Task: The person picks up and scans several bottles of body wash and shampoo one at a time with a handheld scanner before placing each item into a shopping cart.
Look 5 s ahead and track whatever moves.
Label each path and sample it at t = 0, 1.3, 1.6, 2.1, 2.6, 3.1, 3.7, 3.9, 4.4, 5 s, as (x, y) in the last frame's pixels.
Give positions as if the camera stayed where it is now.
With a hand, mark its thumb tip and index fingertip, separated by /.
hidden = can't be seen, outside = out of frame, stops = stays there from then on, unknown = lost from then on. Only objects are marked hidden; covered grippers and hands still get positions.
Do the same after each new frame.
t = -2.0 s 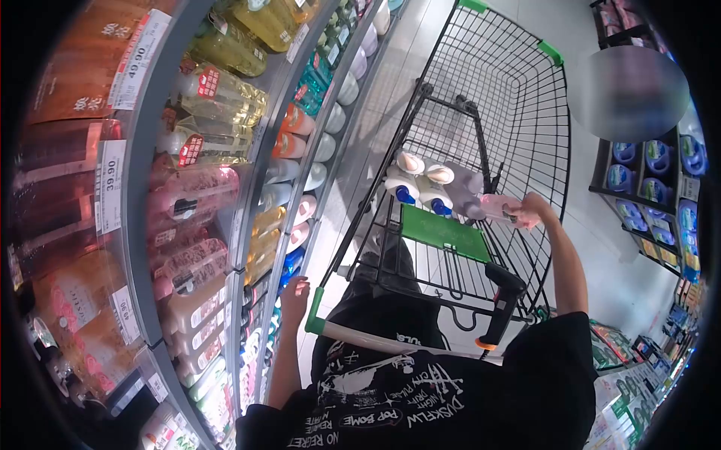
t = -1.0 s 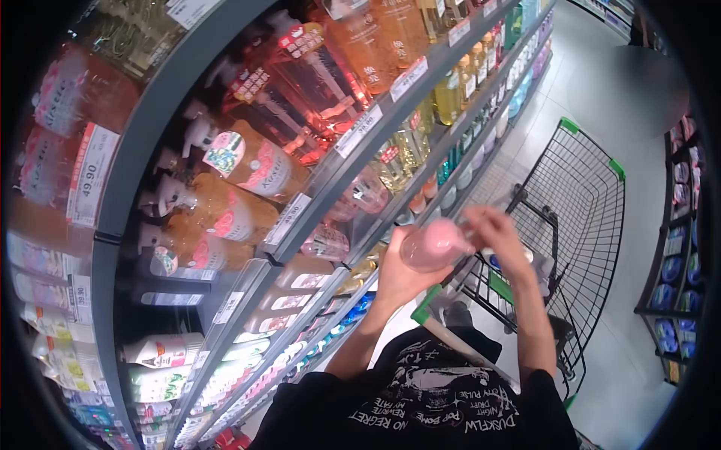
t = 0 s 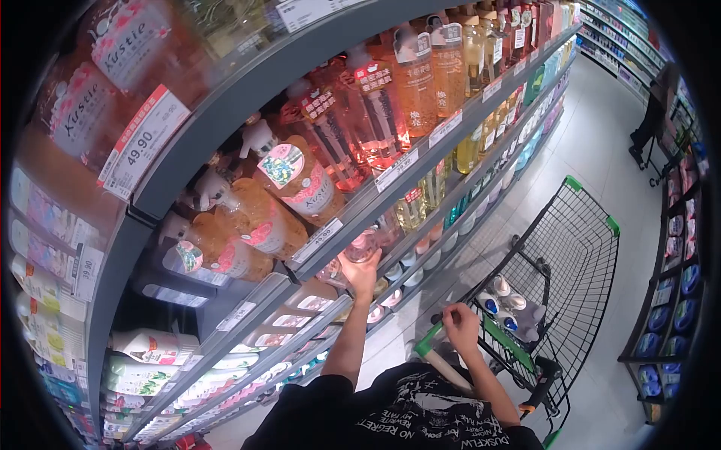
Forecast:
shopping cart with green trim: (535, 298) (535, 298) (535, 298) (523, 305) (519, 312) (508, 330) (488, 364) (481, 379) (457, 395) (436, 389)
clear pink pump bottle: (360, 244) (332, 276) (327, 281) stops
purple pump bottle: (534, 315) (534, 315) (534, 315) (534, 315) (534, 315) (534, 315) (534, 315) (534, 315) (534, 315) (458, 373)
left hand: (377, 251)/(349, 240) (367, 256)/(351, 265) (398, 332)/(395, 328) (372, 360)/(370, 358) (373, 370)/(375, 371) (371, 368)/(373, 368) (347, 402)/(348, 400) (333, 388)/(337, 386) (314, 403)/(316, 394) (308, 402)/(309, 396)
right hand: (447, 315)/(449, 313) (445, 313)/(447, 313) (439, 320)/(442, 316) (409, 347)/(414, 342) (396, 357)/(403, 348) (379, 370)/(381, 361) (337, 394)/(345, 382) (323, 394)/(333, 384) (428, 379)/(434, 365) (448, 393)/(459, 372)

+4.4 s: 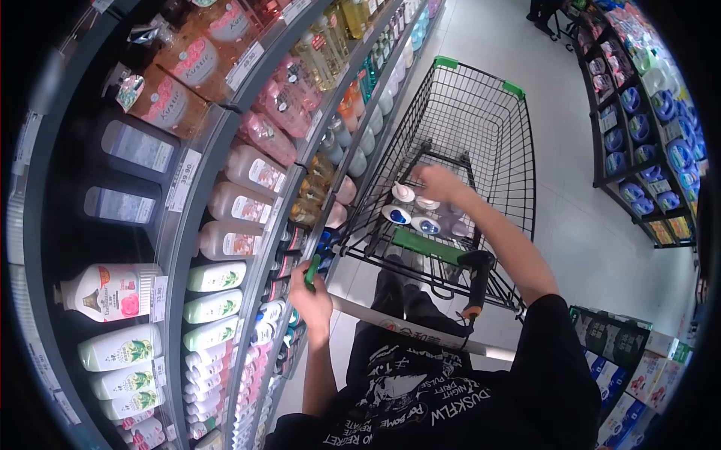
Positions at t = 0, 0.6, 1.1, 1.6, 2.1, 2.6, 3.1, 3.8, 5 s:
shopping cart with green trim: (456, 191) (430, 195) (434, 195) (453, 200) (453, 200) (428, 208) (437, 217) (422, 213) (444, 205)
purple pump bottle: (453, 210) (442, 216) (448, 203) (462, 190) (338, 273) (90, 254) (102, 189) (122, 153) (134, 150)
left hand: (313, 278)/(309, 262) (308, 285)/(304, 276) (308, 286)/(304, 277) (352, 264)/(337, 232) (365, 297)/(353, 235) (140, 250)/(99, 239) (142, 189)/(106, 188) (152, 149)/(114, 177) (319, 334)/(320, 327)
right hand: (418, 192)/(414, 179) (449, 230)/(446, 205) (454, 210)/(461, 197) (483, 193)/(492, 176) (347, 234)/(352, 146) (321, 300)/(324, 288) (327, 297)/(329, 286) (342, 296)/(336, 275) (447, 237)/(448, 227)

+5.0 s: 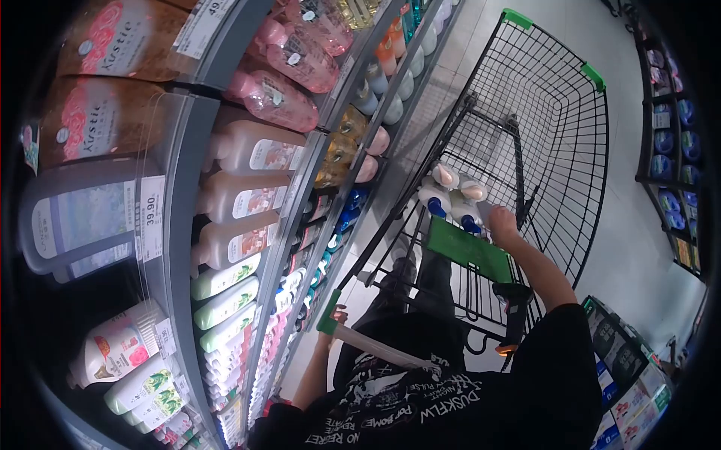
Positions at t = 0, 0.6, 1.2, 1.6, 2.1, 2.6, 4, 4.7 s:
shopping cart with green trim: (496, 186) (490, 245) (490, 245) (494, 232) (493, 229) (481, 228) (433, 294) (421, 354)
purple pump bottle: (491, 215) (525, 255) (168, 408) (81, 354) (69, 312) (79, 296) (90, 311) (90, 311)
left hand: (342, 317)/(343, 309) (358, 273)/(341, 236) (239, 431)/(137, 384) (111, 365)/(76, 356) (91, 324)/(69, 317) (90, 292)/(73, 306) (336, 317)/(335, 308) (337, 381)/(336, 376)
right hand: (494, 225)/(497, 213) (567, 288)/(576, 240) unknown

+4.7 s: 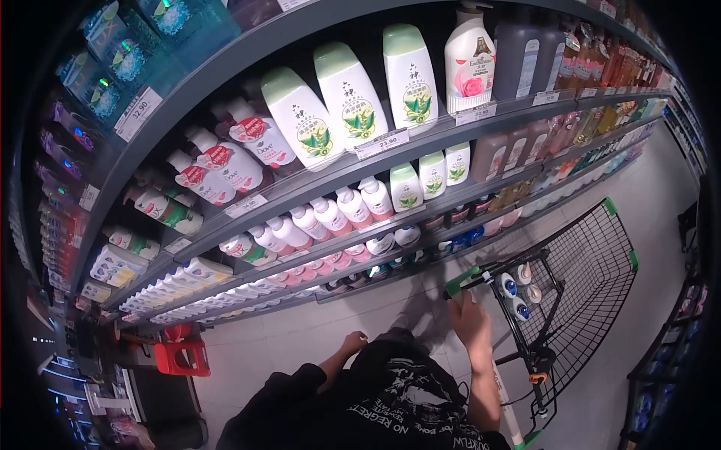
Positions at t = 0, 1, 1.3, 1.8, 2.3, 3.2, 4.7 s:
shopping cart with green trim: (552, 292) (385, 346) (358, 360) (380, 391) (371, 404) (278, 375) (357, 360)
white and green LUX bottle: (533, 294) (533, 294) (533, 294) (533, 294) (533, 294) (533, 294) (290, 361)
left hand: (366, 341)/(365, 338) (307, 352)/(309, 350) (319, 346)/(323, 343) (291, 367)/(295, 362) (281, 373)/(284, 369) (263, 346)/(267, 340) (232, 298)/(235, 292)
right hand: (451, 303)/(463, 299) (323, 339)/(336, 340) (301, 350)/(313, 345) (272, 365)/(283, 361) (257, 373)/(266, 370) (233, 366)/(242, 356) (289, 376)/(303, 359)

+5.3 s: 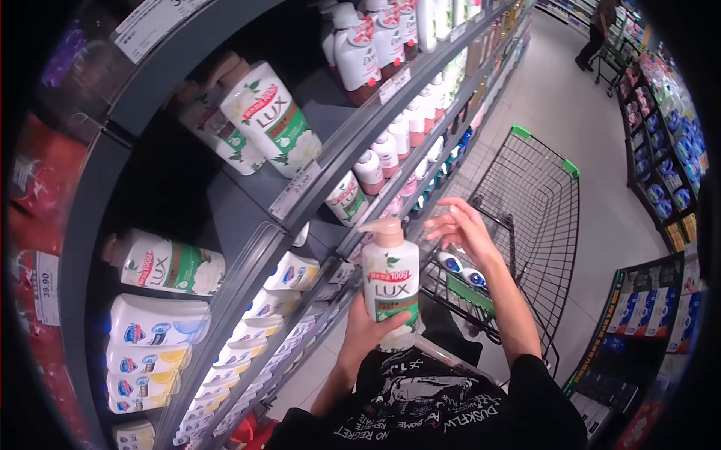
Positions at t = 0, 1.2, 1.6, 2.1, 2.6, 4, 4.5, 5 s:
white and green LUX bottle: (391, 283) (322, 66) (322, 73) (328, 84) stops
white and green LUX bottle: (474, 234) (474, 234) (474, 234) (455, 248) (460, 239) (223, 170) (228, 165) (231, 169)
left hand: (407, 314)/(389, 281) (363, 79)/(307, 68) (357, 82)/(297, 79) (352, 79)/(290, 74) (365, 120)/(345, 92) (262, 184)/(206, 177) (262, 176)/(219, 167) (424, 299)/(428, 293)
right hand: (451, 207)/(439, 203) (450, 271)/(453, 266) (468, 253)/(470, 249) (459, 255)/(464, 235) (466, 244)/(472, 228) (403, 278)/(405, 270) (403, 278)/(405, 271) (427, 266)/(423, 259)

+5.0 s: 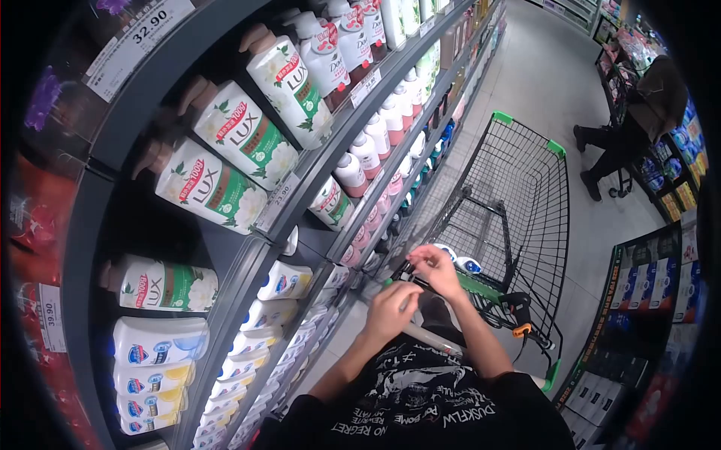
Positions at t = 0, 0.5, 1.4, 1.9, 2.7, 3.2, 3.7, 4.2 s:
shopping cart with green trim: (496, 236) (491, 236) (467, 260) (465, 392) (421, 394) (339, 442) outside outside
white Safeguard bottle with blue pump: (469, 265) (469, 265) (479, 270) (426, 421) outside outside outside (141, 426)
left hand: (415, 295)/(417, 289) (420, 315)/(422, 309) (414, 324)/(413, 308) (412, 419)/(401, 408) outside outside outside (143, 436)/(130, 428)
right hand: (416, 262)/(411, 255) (455, 251)/(457, 242) (500, 291)/(508, 272) (455, 448)/(457, 433) (357, 419)/(379, 415) (303, 447)/(320, 446) outside outside

